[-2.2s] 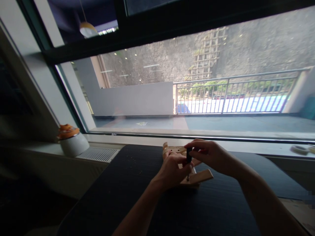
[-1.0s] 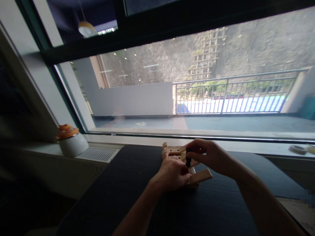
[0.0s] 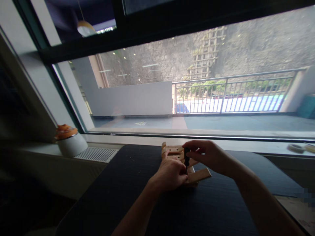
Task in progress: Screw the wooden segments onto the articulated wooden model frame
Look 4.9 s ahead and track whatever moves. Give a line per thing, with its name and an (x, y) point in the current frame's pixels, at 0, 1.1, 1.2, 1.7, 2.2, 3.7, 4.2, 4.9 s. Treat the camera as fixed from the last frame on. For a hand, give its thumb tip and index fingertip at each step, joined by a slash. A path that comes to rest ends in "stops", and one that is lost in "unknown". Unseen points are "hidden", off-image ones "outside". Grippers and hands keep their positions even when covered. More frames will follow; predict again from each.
left hand: (191, 176)/(187, 179) (189, 176)/(187, 180) (189, 176)/(186, 180) (188, 175)/(186, 179) (191, 166)/(188, 166) (188, 160)/(188, 164) stops
right hand: (188, 153)/(182, 150) (187, 155)/(180, 148) (187, 155)/(182, 150) (185, 154)/(179, 147) (186, 150)/(180, 143) (186, 149)/(180, 144) stops

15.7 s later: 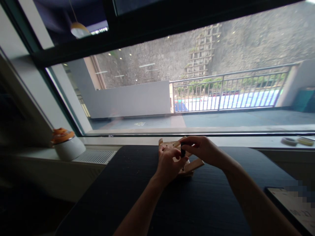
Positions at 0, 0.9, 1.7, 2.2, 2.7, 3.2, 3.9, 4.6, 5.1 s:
black-handled screwdriver: (183, 155) (183, 154) (183, 155) (182, 155) (182, 159) (182, 155) (199, 156) (191, 149) (187, 153)
left hand: (186, 158)/(182, 158) (186, 158)/(184, 160) (186, 165)/(183, 161) (184, 174)/(182, 173) (182, 172)/(180, 174) (182, 168)/(181, 165) (168, 172)/(165, 163) (169, 175)/(168, 169) (169, 175)/(167, 169)
right hand: (182, 147)/(179, 145) (183, 147)/(180, 145) (182, 145)/(178, 143) (180, 146)/(181, 145) (180, 149)/(182, 153) (177, 154)/(181, 159) (201, 163)/(194, 164) (185, 150)/(188, 155) (183, 151)/(185, 156)

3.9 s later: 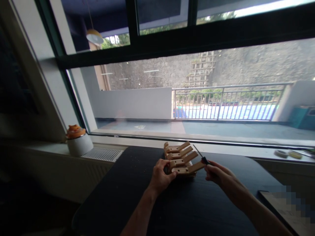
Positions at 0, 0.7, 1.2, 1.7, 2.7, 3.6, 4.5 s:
black-handled screwdriver: (203, 159) (196, 153) (192, 156) (200, 149) (191, 154) (188, 155) (187, 155)
left hand: (174, 172)/(172, 164) (176, 175)/(174, 170) (176, 175)/(174, 169) (167, 170)/(166, 160) (186, 172)/(184, 171) (178, 161)/(182, 162) (181, 168)/(182, 171)
right hand: (206, 164)/(199, 165) (191, 154)/(192, 158) (189, 154)/(189, 159) (195, 150)/(194, 152) (189, 154)/(190, 156) (187, 155)/(188, 157) (185, 154)/(184, 153)

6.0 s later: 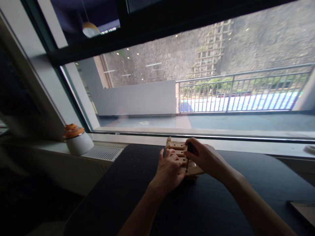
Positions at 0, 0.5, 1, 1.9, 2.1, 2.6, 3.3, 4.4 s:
left hand: (184, 172)/(186, 169) (184, 172)/(187, 167) (178, 163)/(177, 148) (188, 174)/(189, 165) (186, 174)/(187, 173) (185, 172)/(184, 175) stops
right hand: (185, 152)/(185, 146) (188, 149)/(184, 143) (190, 149)/(184, 142) (188, 150)/(181, 142) (186, 152)/(178, 147) (185, 151)/(180, 147) (188, 149)/(182, 145) (195, 156)/(196, 159)

